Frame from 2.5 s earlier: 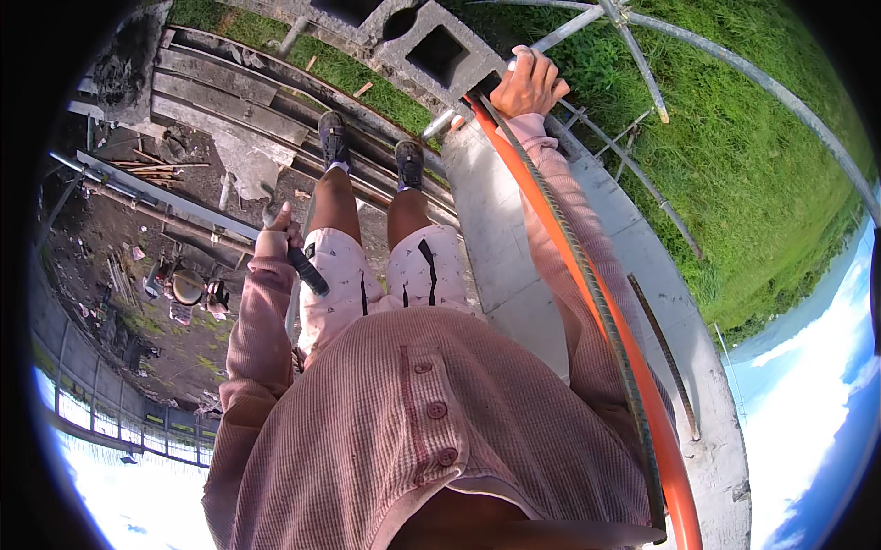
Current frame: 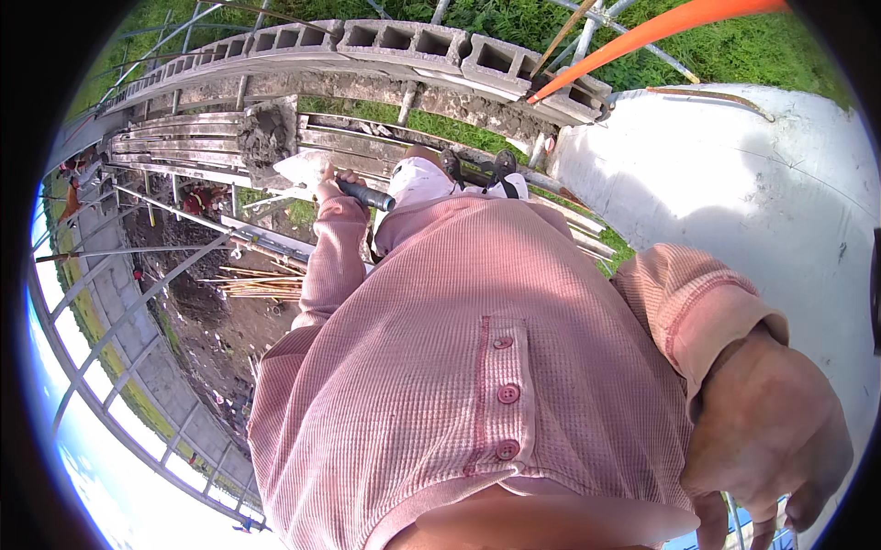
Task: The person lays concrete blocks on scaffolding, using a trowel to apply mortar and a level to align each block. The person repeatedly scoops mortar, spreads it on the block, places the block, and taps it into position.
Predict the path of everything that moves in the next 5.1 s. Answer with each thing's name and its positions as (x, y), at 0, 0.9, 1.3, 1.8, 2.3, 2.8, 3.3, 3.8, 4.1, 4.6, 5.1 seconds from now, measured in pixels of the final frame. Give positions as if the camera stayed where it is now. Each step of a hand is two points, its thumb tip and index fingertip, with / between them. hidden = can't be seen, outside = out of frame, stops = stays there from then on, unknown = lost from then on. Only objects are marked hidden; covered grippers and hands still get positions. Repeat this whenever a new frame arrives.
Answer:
steel trowel with dark handle: (328, 179) (386, 96) (380, 120) (384, 120) (389, 121) (389, 122) (390, 122) (432, 135) (457, 178) (436, 222) (436, 223)
small broken concrete chunk: hidden hidden hidden hidden hidden (383, 136) (384, 137) (378, 124) (446, 62) (501, 51) (544, 47)
left hand: (326, 164)/(338, 174) (345, 182)/(347, 185) (356, 145)/(360, 145) (396, 133)/(370, 135) (397, 133)/(375, 138) (386, 136)/(378, 138) (390, 142)/(392, 149) (376, 124)/(377, 125) (446, 55)/(450, 59) (541, 38)/(554, 39) (536, 51)/(537, 52)
right hand: outside (397, 128)/(417, 115) (382, 137)/(392, 141) (380, 134)/(384, 138) (383, 139)/(386, 144) (384, 138)/(386, 143) (387, 140)/(389, 147) (418, 150)/(414, 158) (426, 192)/(425, 195) (410, 226)/(403, 229) (410, 229)/(404, 232)

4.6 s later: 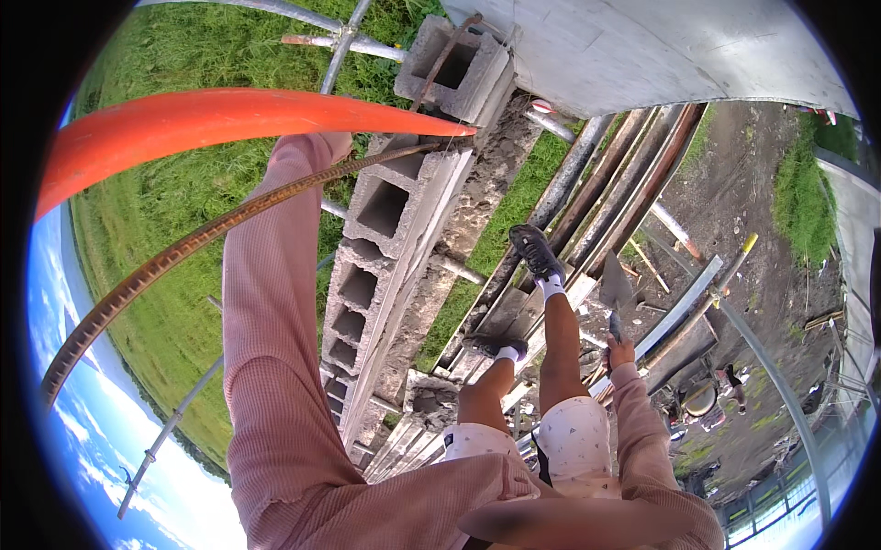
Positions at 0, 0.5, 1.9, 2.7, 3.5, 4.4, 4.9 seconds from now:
steel trowel with dark handle: (615, 297) (617, 298) (615, 274) (618, 281) stops
small broken concrete chunk: (380, 184) (378, 114) hidden hidden hidden hidden hidden
left hand: (359, 123)/(359, 105) (385, 125)/(387, 123) (391, 139)/(390, 124) (396, 138)/(396, 130) (388, 137)/(388, 127) (431, 131)/(427, 107) (421, 129)/(419, 127)
right hand: (608, 334)/(607, 342) (611, 336)/(612, 343) (613, 316)/(614, 323) (617, 323)/(617, 329) (615, 328)/(615, 335) (610, 328)/(610, 336) (612, 321)/(613, 330)

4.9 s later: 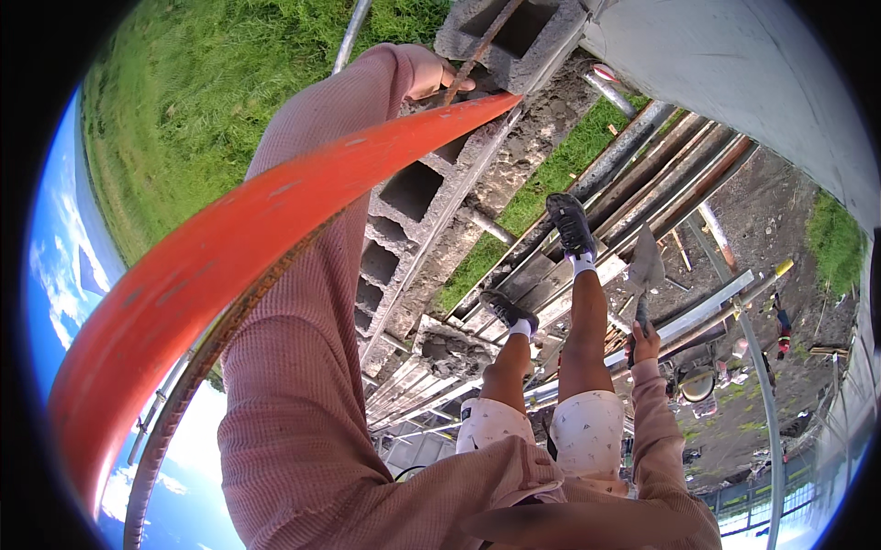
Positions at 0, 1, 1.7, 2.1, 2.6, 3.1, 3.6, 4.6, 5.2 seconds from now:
steel trowel with dark handle: (644, 282) (477, 282) (446, 344) (446, 328) (452, 348) (444, 331) (459, 342) (446, 360) (417, 398)
left hand: (465, 88)/(462, 82) (468, 413)/(477, 408) (494, 338)/(495, 333) (476, 349)/(475, 342) (475, 340)/(471, 333) (470, 350)/(469, 344) (472, 354)/(470, 346) (476, 357)/(474, 353) (470, 378)/(480, 377)
right hand: (635, 320)/(634, 328) (512, 294)/(502, 261) (457, 345)/(451, 337) (453, 334)/(456, 320) (457, 354)/(462, 342) (454, 338)/(459, 326) (466, 346)/(461, 337) (444, 362)/(451, 355) (428, 413)/(445, 405)

